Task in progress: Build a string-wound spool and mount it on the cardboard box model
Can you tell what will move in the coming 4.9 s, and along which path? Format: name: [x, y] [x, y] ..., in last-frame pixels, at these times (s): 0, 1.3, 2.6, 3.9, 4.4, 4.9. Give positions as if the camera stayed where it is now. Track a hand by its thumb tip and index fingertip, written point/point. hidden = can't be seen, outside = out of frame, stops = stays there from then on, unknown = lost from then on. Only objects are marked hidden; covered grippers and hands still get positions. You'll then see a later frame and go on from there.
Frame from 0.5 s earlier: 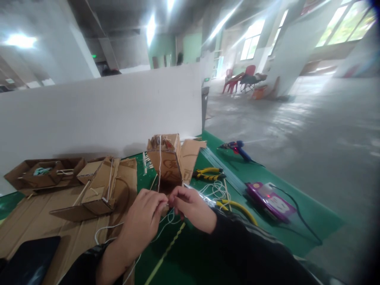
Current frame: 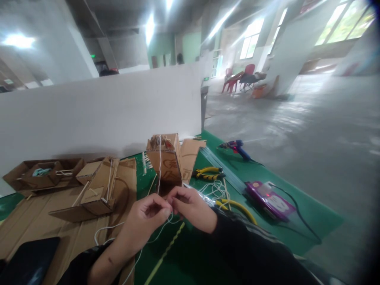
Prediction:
white string: [171, 211] [167, 205] [166, 207] [167, 199] [166, 200] [168, 206]
left hand: [170, 208]/[168, 210] [167, 201]/[167, 201] [165, 207]/[167, 204] [162, 202]/[163, 203] [165, 204]/[164, 196] [165, 204]/[165, 202]

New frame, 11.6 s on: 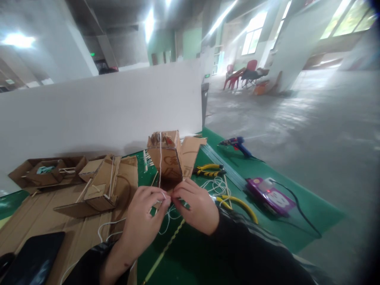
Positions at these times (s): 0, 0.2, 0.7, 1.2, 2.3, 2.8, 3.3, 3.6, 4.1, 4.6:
white string: [166, 196] [169, 201] [176, 223] [180, 201] [176, 199] [173, 209] [174, 206] [173, 207] [172, 207] [171, 211]
left hand: [167, 199]/[169, 201] [168, 202]/[171, 207] [174, 219]/[172, 223] [173, 211]/[178, 207] [168, 205]/[176, 206] [168, 207]/[172, 210] [168, 206]/[173, 206] [170, 209]/[175, 207] [167, 204]/[169, 204] [169, 206]/[170, 208]
right hand: [174, 197]/[172, 202] [173, 202]/[173, 207] [172, 266]/[170, 260] [175, 210]/[177, 208] [175, 203]/[175, 206] [173, 202]/[174, 206] [174, 206]/[176, 207] [173, 205]/[178, 205] [171, 199]/[176, 200] [172, 213]/[175, 212]

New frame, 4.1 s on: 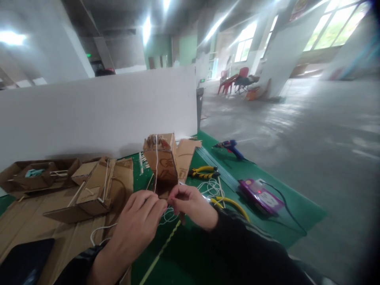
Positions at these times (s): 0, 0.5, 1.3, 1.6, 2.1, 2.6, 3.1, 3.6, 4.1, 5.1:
white string: [167, 208] [166, 213] [166, 212] [166, 209] [164, 207] [165, 211] [170, 209] [176, 216] [165, 210] [171, 211]
left hand: [163, 206]/[165, 206] [164, 208]/[165, 209] [164, 208]/[169, 209] [161, 204]/[165, 204] [158, 203]/[160, 204] [160, 208]/[163, 213] [165, 214]/[169, 216] [168, 220]/[174, 223] [159, 208]/[156, 213] [166, 214]/[171, 219]
right hand: [166, 200]/[171, 201] [167, 214]/[170, 214] [167, 206]/[170, 209] [165, 215]/[161, 202] [165, 210]/[163, 221] [168, 209]/[170, 220] [173, 201]/[171, 210] [164, 215]/[170, 225] [164, 217]/[167, 226] [173, 202]/[174, 214]

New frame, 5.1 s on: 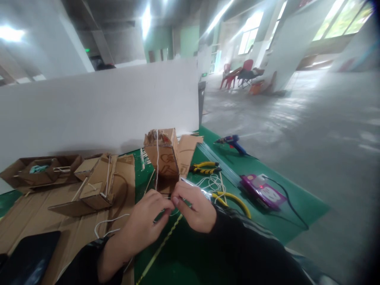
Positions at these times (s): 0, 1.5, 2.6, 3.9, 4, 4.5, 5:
left hand: [167, 208]/[172, 213] [161, 201]/[161, 194] [170, 208]/[175, 211] [166, 205]/[168, 205] [167, 206]/[168, 207] [171, 203]/[171, 205] [167, 210]/[171, 213]
right hand: [174, 197]/[175, 208] [170, 207]/[171, 217] [168, 197]/[171, 203] [176, 200]/[174, 213] [177, 199]/[174, 212] [176, 197]/[173, 207] [171, 202]/[173, 208]

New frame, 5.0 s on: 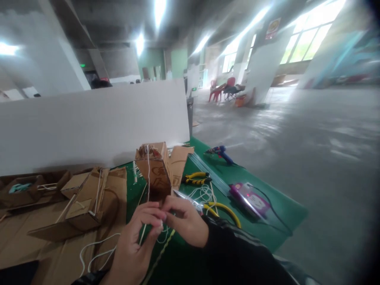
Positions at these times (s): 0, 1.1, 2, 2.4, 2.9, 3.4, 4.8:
white string: [164, 224] [158, 223] [161, 218] [156, 218] [156, 221] [157, 215] [157, 215]
short wooden stick: [143, 233] [138, 224] [140, 230] [141, 233] [142, 229] [142, 226] hidden
left hand: [156, 224]/[159, 227] [154, 219]/[150, 226] [159, 224]/[164, 227] [150, 211]/[152, 212] [151, 218]/[158, 222] [154, 216]/[158, 218] [151, 212]/[157, 210]
right hand: [159, 215]/[162, 222] [161, 222]/[161, 230] [158, 210]/[160, 215] [157, 216]/[158, 220] [158, 217]/[157, 225] [161, 208]/[161, 212] [162, 213]/[160, 218]

